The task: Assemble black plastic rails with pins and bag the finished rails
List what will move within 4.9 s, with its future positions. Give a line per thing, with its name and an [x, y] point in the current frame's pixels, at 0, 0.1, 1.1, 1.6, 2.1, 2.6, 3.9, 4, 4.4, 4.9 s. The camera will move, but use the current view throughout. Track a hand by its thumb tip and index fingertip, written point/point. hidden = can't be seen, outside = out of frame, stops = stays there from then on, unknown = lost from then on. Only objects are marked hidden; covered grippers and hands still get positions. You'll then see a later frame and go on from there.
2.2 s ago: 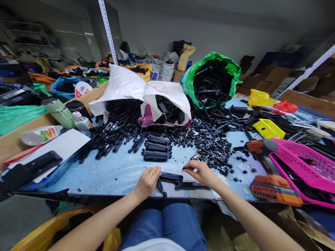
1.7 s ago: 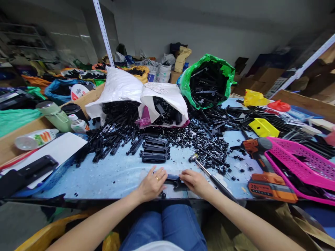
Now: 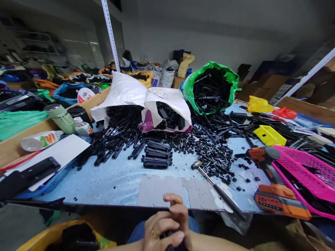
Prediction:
black folding rail assembly: [173, 241] [164, 208] [164, 178] [188, 175] [174, 185] [173, 188] [169, 179] [166, 179] [169, 181] [167, 186]
left hand: outside/[181, 240] [171, 230]/[177, 210] [152, 158]/[153, 156] [166, 173]/[166, 175] [161, 181]/[161, 172] [162, 184]/[166, 176] [162, 172]/[167, 162] [159, 172]/[164, 162] [156, 186]/[164, 173] [174, 201]/[177, 187]
right hand: [170, 229]/[157, 213] [164, 191]/[156, 180] [169, 144]/[169, 140] [195, 172]/[192, 166] [172, 173]/[167, 165] [167, 183]/[163, 170] [167, 175]/[167, 159] [164, 175]/[164, 159] [199, 138]/[202, 132] [218, 135]/[218, 130]

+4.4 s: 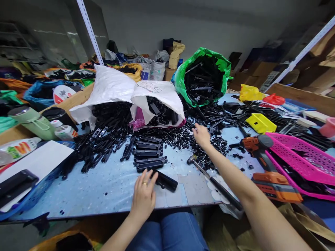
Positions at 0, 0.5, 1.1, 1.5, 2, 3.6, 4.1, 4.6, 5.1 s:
black folding rail assembly: [164, 181] [162, 187] [164, 189] [167, 193] [164, 192] hidden hidden [163, 192] [162, 190]
left hand: [151, 189]/[158, 174] [171, 202]/[173, 186] [161, 192]/[164, 185] [169, 200]/[168, 185] [164, 197]/[163, 185] [149, 178]/[147, 187] [145, 177]/[144, 189] [149, 182]/[148, 181] [149, 180]/[151, 177]
right hand: [193, 132]/[196, 126] [211, 128]/[211, 123] [186, 187]/[183, 185] [176, 201]/[179, 194] [174, 195]/[176, 190] unknown

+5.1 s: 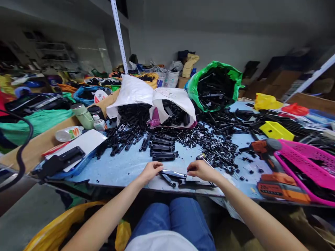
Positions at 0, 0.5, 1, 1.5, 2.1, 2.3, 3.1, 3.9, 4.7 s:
black folding rail assembly: [173, 176] [180, 180] [183, 181] [174, 177] [172, 182] [171, 180] [180, 184] [169, 185] hidden
left hand: [163, 167]/[164, 166] [183, 189]/[180, 175] [183, 185]/[182, 173] [172, 180]/[171, 182] [168, 184]/[167, 185] [167, 182]/[167, 183] [178, 174]/[170, 178] [164, 173]/[156, 179] unknown
right hand: [188, 173]/[187, 173] [185, 181]/[181, 173] [188, 183]/[181, 172] [176, 181]/[169, 169] [162, 175]/[157, 171] [169, 179]/[164, 170] [194, 186]/[200, 187] [180, 176]/[188, 185] [188, 200]/[175, 192]

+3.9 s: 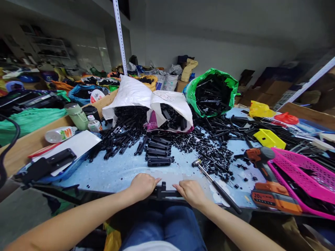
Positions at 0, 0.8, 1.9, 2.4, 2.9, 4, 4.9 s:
orange and grey cordless drill: [269, 177] [269, 177] [257, 173] [191, 132] [170, 124] hidden [160, 147]
black folding rail assembly: [163, 191] hidden [157, 180] stops
right hand: [174, 184]/[182, 193] [181, 211]/[168, 202] [240, 158]/[245, 161] [176, 135]/[176, 135] [162, 130]/[163, 130] unknown

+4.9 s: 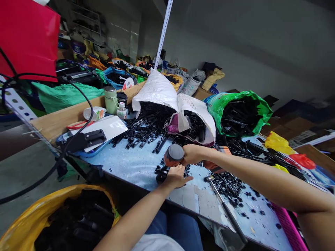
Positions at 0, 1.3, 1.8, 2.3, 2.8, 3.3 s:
orange and grey cordless drill: [195, 157] [222, 148] [222, 154] [224, 161] [226, 172] [226, 180]
left hand: [193, 176]/[186, 165] [182, 189]/[179, 170] [181, 189]/[180, 169] [180, 188]/[179, 169] stops
right hand: [183, 164]/[184, 164] [205, 150]/[206, 150] [206, 157]/[202, 155] [207, 165]/[205, 163] [210, 174]/[206, 174] [208, 184]/[209, 185]

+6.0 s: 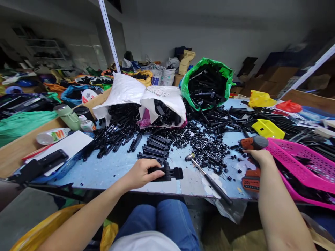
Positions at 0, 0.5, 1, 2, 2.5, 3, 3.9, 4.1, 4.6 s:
orange and grey cordless drill: hidden [254, 162] [240, 162] stops
black folding rail assembly: [163, 173] [152, 161] hidden hidden hidden hidden hidden hidden hidden
stack of black plastic rails: [156, 151] [156, 151] [155, 153] [155, 169] [84, 237] outside hidden hidden hidden
narrow black plastic strip: hidden hidden hidden hidden hidden hidden [104, 147] [106, 152] [140, 170]
wide black plastic rail piece: hidden hidden hidden hidden hidden hidden [137, 145] [139, 145] [156, 166]
left hand: [163, 169]/[162, 171] [161, 158]/[156, 155] [153, 167]/[152, 163] [144, 172]/[144, 172] outside/[67, 240] outside [102, 146]/[101, 147] [106, 154]/[108, 152] [138, 172]/[144, 168]

